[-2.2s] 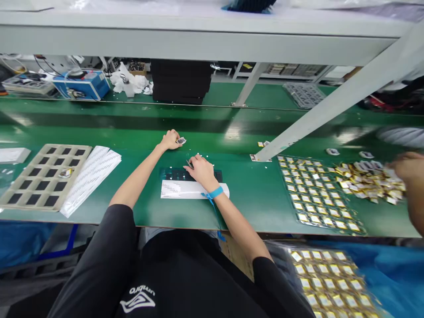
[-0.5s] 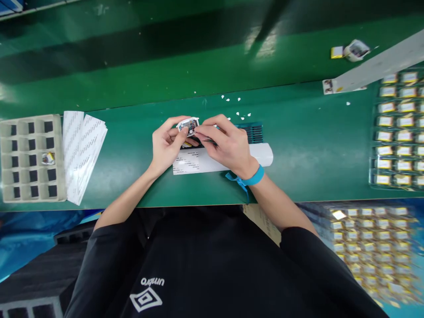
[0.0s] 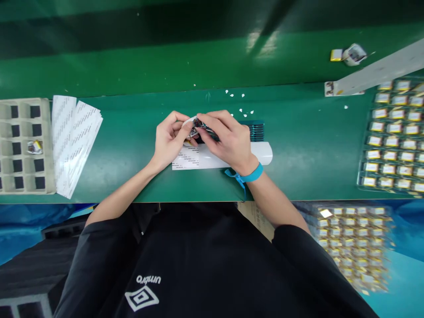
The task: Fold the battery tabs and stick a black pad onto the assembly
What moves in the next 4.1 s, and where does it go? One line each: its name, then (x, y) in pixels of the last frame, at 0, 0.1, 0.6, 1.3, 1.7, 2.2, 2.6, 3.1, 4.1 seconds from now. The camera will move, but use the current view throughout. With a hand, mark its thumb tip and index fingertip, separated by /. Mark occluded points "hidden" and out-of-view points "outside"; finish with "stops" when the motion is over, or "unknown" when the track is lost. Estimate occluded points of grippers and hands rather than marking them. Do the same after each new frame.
metal tweezers: (209, 132) (209, 134) (204, 134) (202, 137) (203, 135) (206, 136) (207, 136) (208, 134) (207, 131)
left hand: (200, 120)/(190, 125) (200, 121)/(190, 126) (194, 117)/(186, 125) (194, 120)/(184, 128) (195, 119)/(185, 127) (195, 125)/(190, 125) (195, 127)/(190, 124) (195, 124)/(190, 123) (194, 125)/(190, 109)
right hand: (200, 128)/(194, 117) (202, 127)/(193, 118) (205, 130)/(189, 126) (196, 133)/(188, 124) (197, 133)/(190, 126) (199, 132)/(193, 125) stops

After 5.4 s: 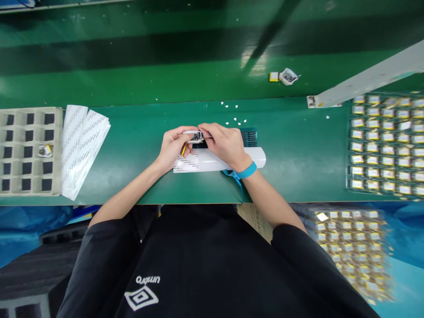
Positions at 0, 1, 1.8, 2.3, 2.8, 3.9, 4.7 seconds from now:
white plastic assembly with yellow battery: (193, 137) (193, 136) (192, 138) (193, 138) (195, 142) (196, 136) (186, 175)
metal tweezers: (207, 138) (207, 140) hidden hidden (212, 135) (223, 120) (211, 216)
left hand: (193, 136)/(199, 132) (200, 131)/(195, 130) (193, 135)/(184, 137) (196, 133)/(188, 134) (200, 137)/(192, 137) (196, 135)/(195, 132) (184, 173)/(186, 173)
right hand: (206, 130)/(197, 128) (205, 131)/(196, 129) (205, 137)/(189, 127) (201, 134)/(191, 125) (195, 130)/(197, 138) (211, 119)/(204, 130) (210, 204)/(201, 208)

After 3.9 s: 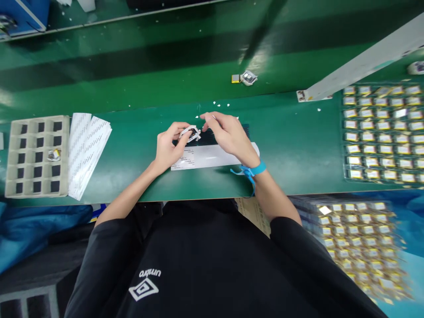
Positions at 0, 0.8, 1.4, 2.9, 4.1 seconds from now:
white plastic assembly with yellow battery: (190, 134) (183, 172) (182, 164) (196, 183) (194, 181)
metal tweezers: (214, 117) (207, 208) (210, 153) (215, 150) (217, 149)
left hand: (190, 132)/(189, 131) (181, 171)/(183, 170) (180, 161)/(180, 160) (193, 182)/(195, 181) (192, 179)/(195, 178)
right hand: (202, 117)/(198, 128) (206, 197)/(197, 202) (209, 155)/(199, 154) (201, 149)/(204, 156) (201, 147)/(201, 157)

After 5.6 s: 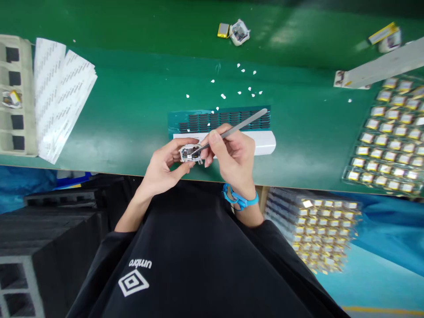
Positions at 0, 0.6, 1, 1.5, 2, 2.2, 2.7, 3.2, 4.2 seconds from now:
white plastic assembly with yellow battery: (189, 154) (189, 153) (189, 152) (183, 151) (180, 139) (180, 138) (181, 137) (165, 110) (168, 118)
metal tweezers: (229, 132) (222, 127) (221, 127) (241, 126) (212, 113) (212, 115) (223, 109) (224, 132) (203, 148)
small black pad: hidden hidden hidden hidden (189, 121) (189, 121) (195, 98) (192, 112) hidden
left hand: (196, 164)/(197, 146) (196, 161)/(195, 143) (196, 160)/(194, 144) (185, 150)/(189, 143) (179, 138)/(187, 134) (179, 137)/(187, 134) (184, 137)/(190, 137) (165, 107)/(167, 113) (177, 118)/(169, 120)
right hand: (210, 132)/(203, 148) (200, 125)/(198, 142) (199, 126)/(197, 142) (212, 124)/(202, 136) (194, 117)/(191, 127) (195, 118)/(191, 127) (203, 109)/(195, 107) (200, 129)/(191, 119) (185, 143)/(176, 135)

